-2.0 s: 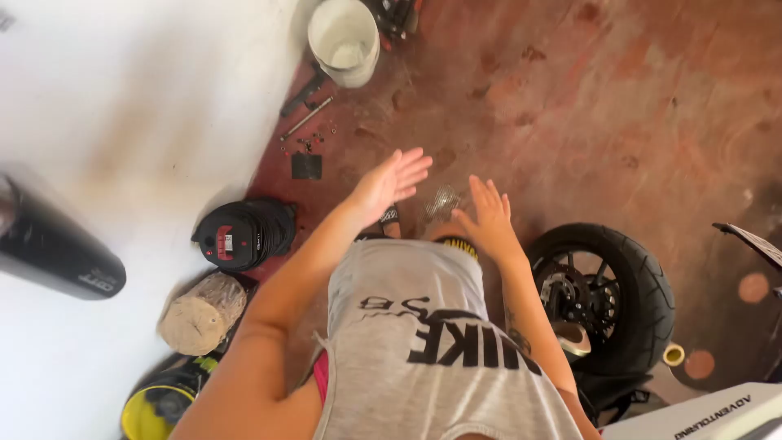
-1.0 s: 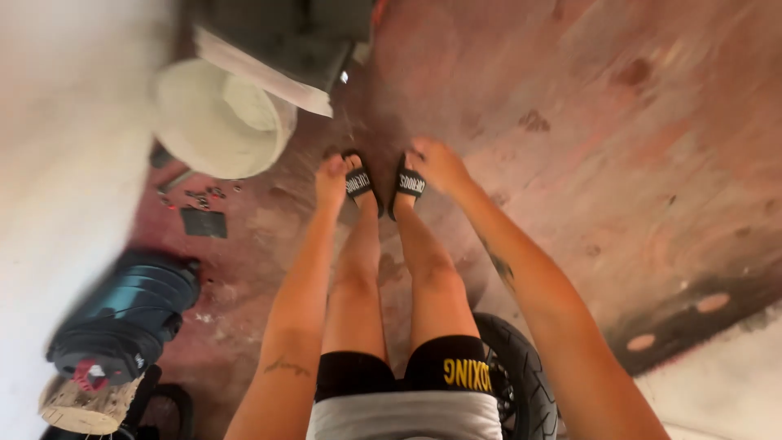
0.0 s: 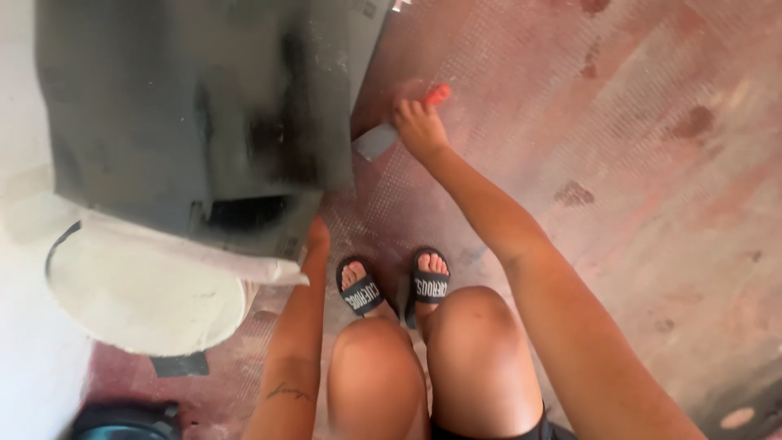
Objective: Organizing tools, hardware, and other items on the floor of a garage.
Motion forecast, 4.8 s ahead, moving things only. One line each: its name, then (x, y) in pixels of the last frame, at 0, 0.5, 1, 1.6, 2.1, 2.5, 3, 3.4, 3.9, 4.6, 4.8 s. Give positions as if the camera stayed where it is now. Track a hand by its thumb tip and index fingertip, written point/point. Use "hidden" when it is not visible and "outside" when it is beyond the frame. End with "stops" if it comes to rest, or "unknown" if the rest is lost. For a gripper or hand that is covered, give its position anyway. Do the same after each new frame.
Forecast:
orange-handled putty knife with stained blade: (403, 120) (512, 267) outside hidden outside outside outside outside outside hidden hidden
wide scraper with red handle: hidden (323, 308) outside outside outside hidden hidden hidden outside hidden hidden
left hand: (312, 201)/(292, 208) (325, 320)/(323, 327) outside outside outside outside outside outside outside unknown
right hand: (401, 124)/(397, 115) (513, 287)/(522, 280) outside unknown

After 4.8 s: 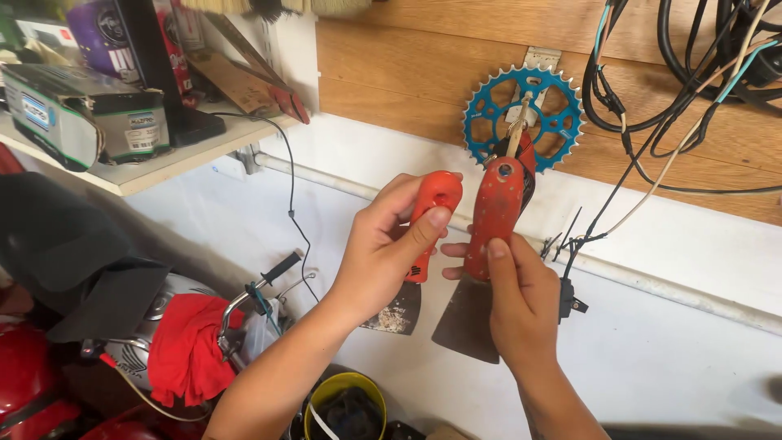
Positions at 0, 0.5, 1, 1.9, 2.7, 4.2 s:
orange-handled putty knife with stained blade: (415, 251) (425, 241) (465, 259) hidden hidden hidden
wide scraper with red handle: (486, 259) (490, 223) (503, 215) hidden hidden hidden
left hand: (441, 211)/(455, 184) (463, 195)/(476, 160) (502, 195)/(511, 154) (445, 323)/(412, 300) outside outside
right hand: (497, 242)/(467, 243) (496, 206)/(479, 219) (511, 220)/(511, 203) (591, 384)/(600, 379) outside unknown

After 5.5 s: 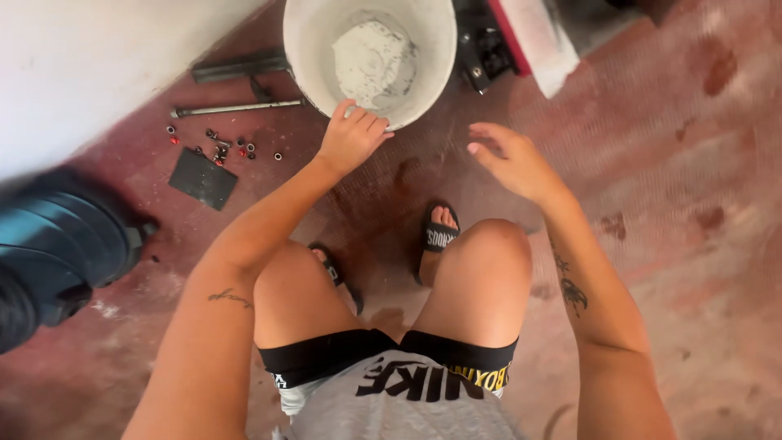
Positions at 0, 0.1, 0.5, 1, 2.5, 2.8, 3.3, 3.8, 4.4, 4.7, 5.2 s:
white plastic bucket: (370, 51) (360, 52) (385, 151) (420, 143) (402, 144) (406, 144) (396, 152) (393, 145) stops
long black chain guard: (242, 67) (242, 67) (242, 67) (242, 67) hidden hidden (366, 95) (388, 109) (414, 109) (423, 116) (427, 118)
left hand: (391, 133)/(380, 124) (384, 124)/(371, 118) (271, 127)/(279, 132) (326, 110)/(331, 102) unknown
right hand: (472, 149)/(472, 130) (474, 139)/(473, 121) (482, 145)/(477, 128) (506, 131)/(453, 112) (450, 130)/(463, 128) (452, 128)/(469, 129) (439, 118)/(435, 109) (479, 112)/(468, 106) (490, 100)/(486, 103) stops

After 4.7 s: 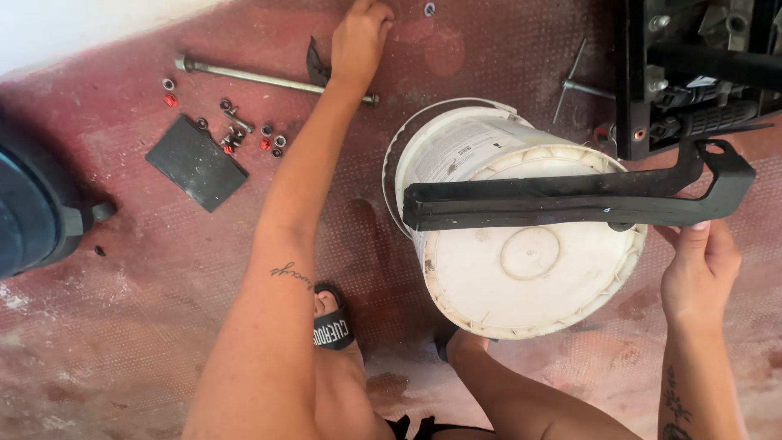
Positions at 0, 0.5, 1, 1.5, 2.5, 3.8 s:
long black chain guard: (580, 199) (585, 203) (567, 194) (557, 163) stops
long steel axle bolt: (276, 81) (276, 81) (276, 81) (276, 81) (276, 81) (592, 272)
left hand: (387, 23)/(387, 20) (433, 20)/(429, 26) (421, 20)/(426, 24) (529, 280)/(537, 258) (336, 190)/(345, 171) (525, 326)/(493, 313)
right hand: (703, 213)/(678, 203) (690, 207)/(671, 206) (710, 220)/(690, 219) (725, 246)/(713, 228) (534, 279)/(527, 268) outside

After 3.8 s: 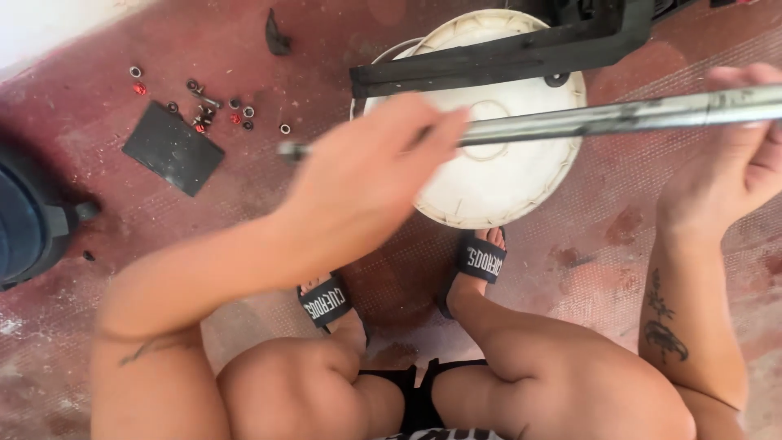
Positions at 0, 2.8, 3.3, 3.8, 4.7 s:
long steel axle bolt: (538, 126) hidden hidden hidden (492, 114)
left hand: (461, 123)/(443, 153) (206, 118)/(205, 109) (201, 120)/(197, 111) (200, 116)/(192, 105) (470, 146)/(491, 132)

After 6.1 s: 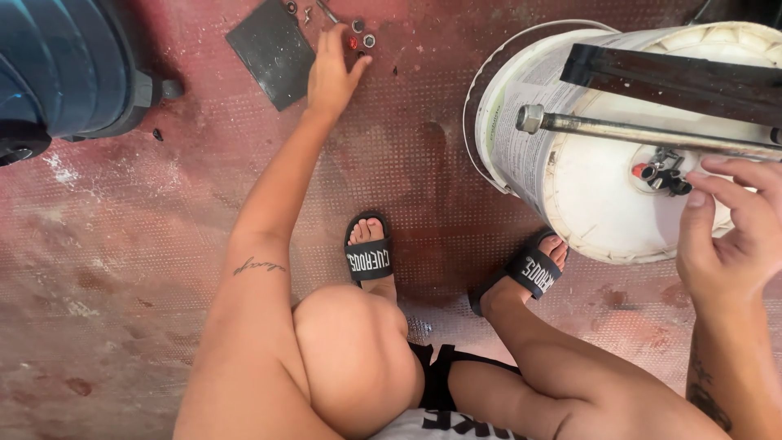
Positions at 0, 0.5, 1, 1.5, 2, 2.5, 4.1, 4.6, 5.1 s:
black rectangular sheet: (271, 53) (271, 53) (271, 53) (271, 53) (271, 53) (271, 53) (324, 82) (238, 93) (266, 80)
small red cap nut: outside outside outside outside outside outside (375, 57) (387, 91) (389, 87)
left hand: (365, 57)/(345, 30) (355, 57)/(348, 49) (306, 35)/(312, 38) (348, 76)/(338, 68) (526, 103)/(518, 99) (647, 199)/(655, 190) (289, 80)/(268, 80) (233, 94)/(227, 105) (244, 88)/(233, 76)
right hand: (704, 185)/(692, 179) (704, 189)/(692, 180) (710, 189)/(699, 178) (732, 183)/(714, 179) outside outside/(772, 188) (373, 61)/(374, 50) (388, 93)/(392, 84) (388, 93)/(390, 80)

